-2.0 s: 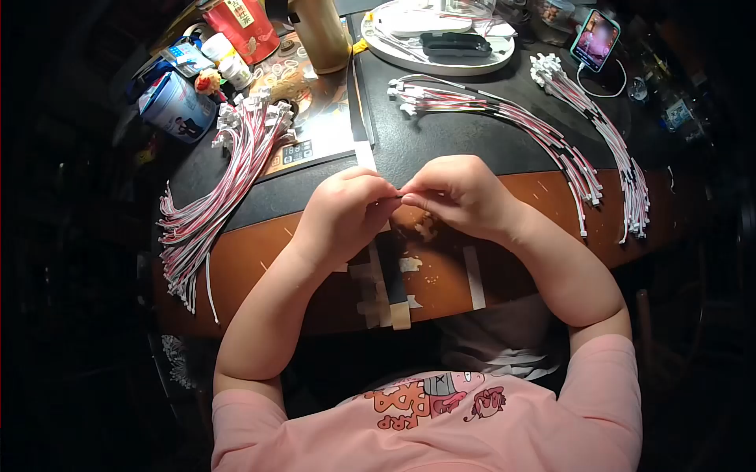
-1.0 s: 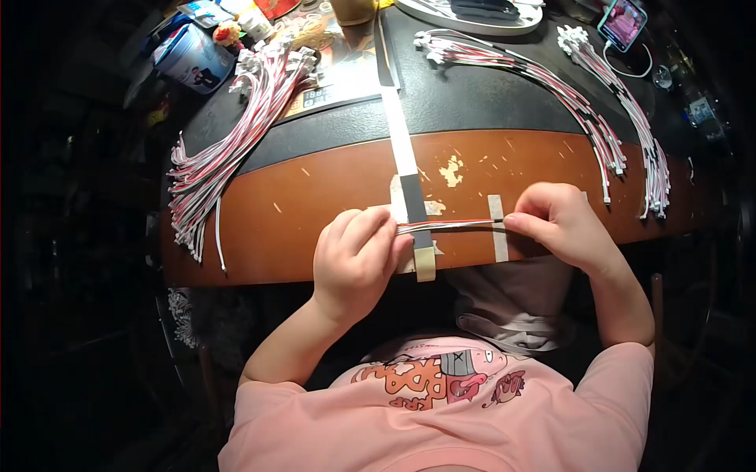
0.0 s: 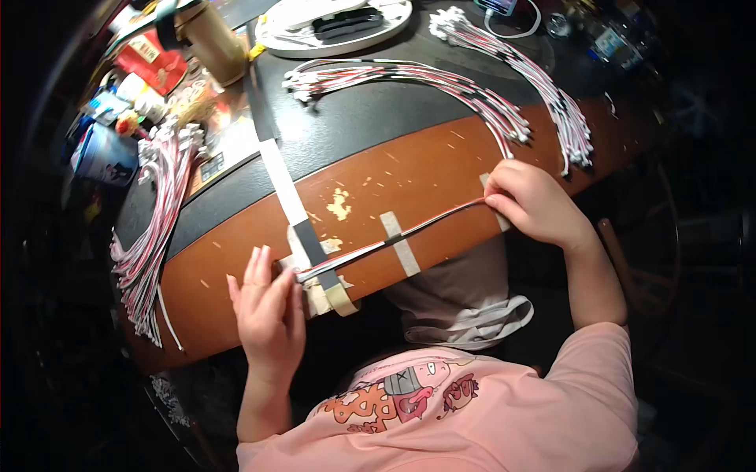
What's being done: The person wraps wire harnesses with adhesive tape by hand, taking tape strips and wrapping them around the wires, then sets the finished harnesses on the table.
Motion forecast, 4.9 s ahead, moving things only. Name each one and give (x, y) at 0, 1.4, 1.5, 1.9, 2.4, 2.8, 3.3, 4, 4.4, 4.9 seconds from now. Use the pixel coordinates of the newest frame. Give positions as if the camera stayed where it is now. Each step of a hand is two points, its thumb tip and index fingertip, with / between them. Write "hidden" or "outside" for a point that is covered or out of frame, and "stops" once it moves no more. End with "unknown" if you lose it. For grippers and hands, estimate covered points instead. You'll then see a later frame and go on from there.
red and white wire harness: (443, 215) (279, 164) (281, 163) (285, 164) (289, 165) (291, 162) (303, 179) (300, 183) (302, 184) (308, 178)
long tape backing strip: (292, 206) (292, 206) (292, 206) (292, 206) (293, 194) (294, 188) (300, 184) (293, 216) stops
black tape piece: hidden hidden hidden hidden hidden hidden (305, 158) (298, 180) (300, 180) (300, 172)
left hand: (293, 290)/(283, 268) (269, 178)/(273, 181) (271, 177)/(275, 180) (275, 173)/(286, 175) (285, 177)/(295, 178) (283, 174)/(294, 177) (287, 192)/(291, 193) (292, 195)/(299, 198) (292, 198)/(300, 202) (294, 189)/(297, 191)
right hand: (496, 197)/(497, 196) (421, 68)/(436, 39) (364, 95)/(368, 69) (306, 204)/(309, 192) (313, 190)/(301, 179) (312, 187)/(300, 176) (314, 163)/(308, 152) (311, 179)/(306, 137) (313, 184)/(307, 134) (326, 177)/(323, 170)

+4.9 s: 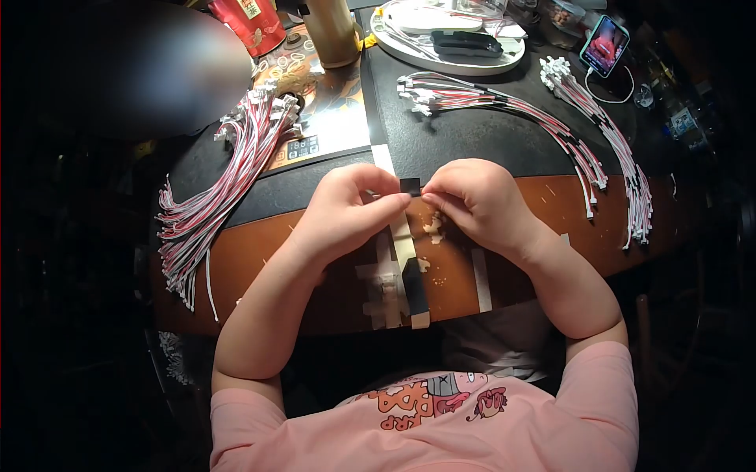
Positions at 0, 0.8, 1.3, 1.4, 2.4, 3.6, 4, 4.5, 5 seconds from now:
red and white wire harness: (417, 195) (413, 193) (415, 202) (415, 203) (515, 125) hidden hidden hidden hidden
red and white wire harness: hidden hidden hidden hidden hidden (362, 167) (374, 171) (330, 175) (463, 333)
red and white wire harness: hidden hidden hidden hidden hidden (251, 283) (313, 272) (309, 261) (290, 230)
black tape piece: (410, 186) (413, 197) (412, 201) (413, 202) hidden hidden hidden hidden hidden
left hand: (402, 202)/(401, 204) (413, 207)/(414, 200) (407, 208)/(401, 206) (405, 203)/(397, 200) (304, 142)/(307, 140) (345, 194)/(347, 176) (329, 193)/(322, 185) (345, 246)/(341, 241) (359, 264)/(358, 235)
right hand: (434, 199)/(433, 191) (430, 204)/(433, 208) (429, 208)/(431, 210) (428, 209)/(430, 211) (566, 149)/(568, 162) (346, 181)/(335, 182) (388, 156)/(376, 163) (396, 95)/(376, 109) (414, 273)/(416, 284)

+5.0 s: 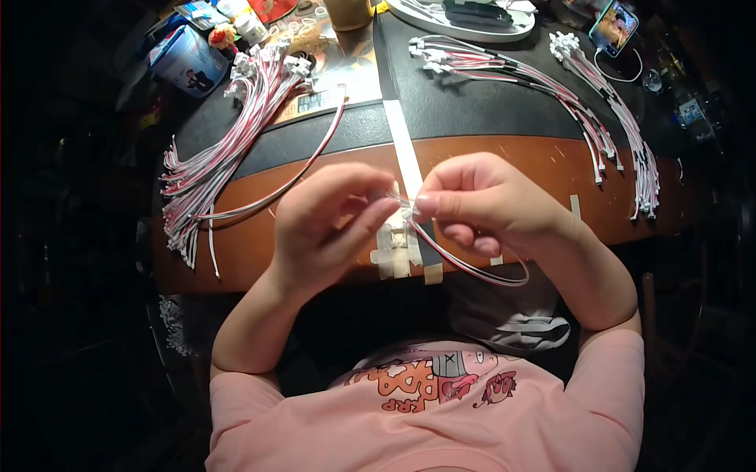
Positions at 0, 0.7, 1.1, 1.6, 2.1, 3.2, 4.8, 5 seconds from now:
red and white wire harness: (478, 274) (483, 234) (494, 227) (494, 221) (481, 227) (470, 226) (476, 230) (480, 240)
long tape backing strip: (411, 177) (411, 177) (411, 177) (411, 177) (411, 177) (411, 177) (436, 179) (436, 179)
left hand: (371, 201)/(371, 169) (388, 240)/(383, 230) unknown
right hand: (429, 205)/(429, 219) (505, 238)/(503, 240) (522, 230)/(518, 224) (515, 227)/(511, 217) (504, 232)/(499, 227) (495, 231)/(492, 227) (502, 234)/(500, 230) (507, 247)/(505, 243)

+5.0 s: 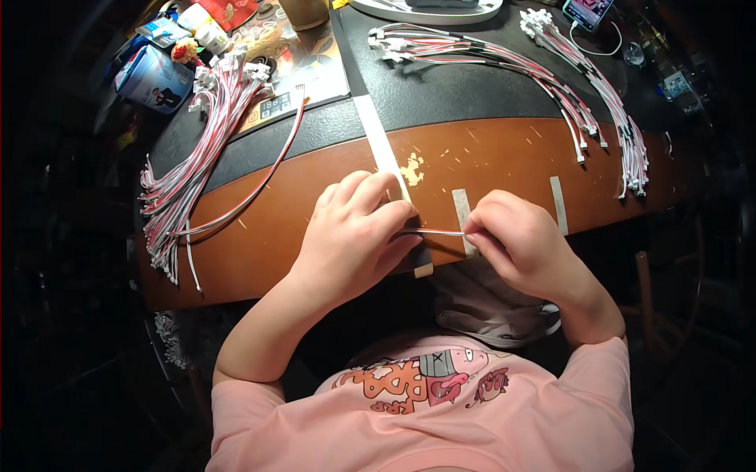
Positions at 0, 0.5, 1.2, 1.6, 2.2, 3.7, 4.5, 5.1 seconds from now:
red and white wire harness: (451, 234) (448, 234) (446, 234) (443, 218) (444, 223) (420, 144) (428, 139) (410, 131)
long tape backing strip: (395, 175) (388, 177) (372, 183) stops
black tape piece: hidden (388, 205) (382, 148) (329, 208) (340, 207) (403, 97) (402, 107) (406, 111)
left hand: (407, 239)/(411, 214) (397, 246)/(398, 197) (383, 217)/(374, 140) (355, 271)/(326, 205) (351, 245)/(345, 208) (408, 152)/(399, 90) (393, 157)/(396, 98) (387, 145)/(369, 83)
right hand: (481, 239)/(478, 235) (477, 235)/(474, 233) (474, 236)/(472, 232) (472, 222)/(468, 221) (477, 225)/(471, 222) (437, 146)/(435, 140) (409, 100)/(413, 94) (419, 114)/(431, 99)

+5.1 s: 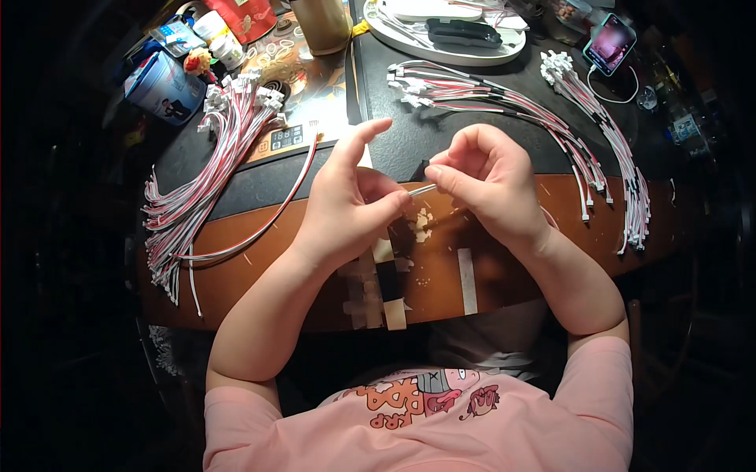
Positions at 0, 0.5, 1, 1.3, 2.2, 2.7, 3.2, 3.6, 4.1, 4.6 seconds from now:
black tape piece: (422, 170) (417, 185) (418, 187) (418, 188) (413, 180) (412, 185) (409, 190) (415, 181) (416, 183) (409, 180)
left hand: (399, 203)/(386, 132) (399, 199)/(385, 132) (400, 201)/(387, 136) (401, 201)/(388, 135) (397, 194)/(381, 135) (405, 197)/(386, 138) (401, 197)/(383, 143) (405, 198)/(411, 181) (398, 202)/(397, 191) (406, 197)/(380, 169)
right hand: (434, 175)/(449, 160) (429, 187)/(438, 172) (429, 188)/(438, 174) (426, 191)/(434, 174) (432, 197)/(438, 172) (432, 200)/(432, 195) (429, 200)/(432, 204) (432, 194)/(431, 200) (437, 193)/(432, 195) (430, 193)/(427, 193)

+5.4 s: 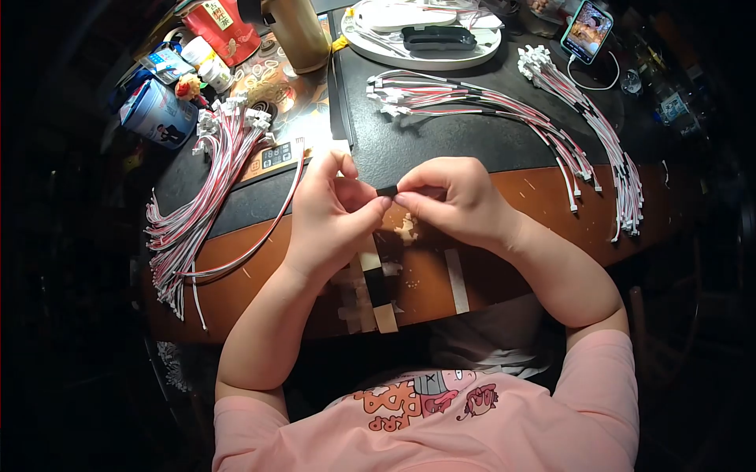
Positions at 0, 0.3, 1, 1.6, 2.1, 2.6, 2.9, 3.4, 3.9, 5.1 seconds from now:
right hand: (411, 200)/(404, 196) (412, 200)/(406, 197) (414, 200)/(408, 197) (404, 202)/(406, 196) (417, 182)/(418, 176) (411, 202)/(407, 195) (405, 202)/(405, 197) (401, 198)/(404, 195) (410, 202)/(410, 196) (420, 200)/(418, 199)

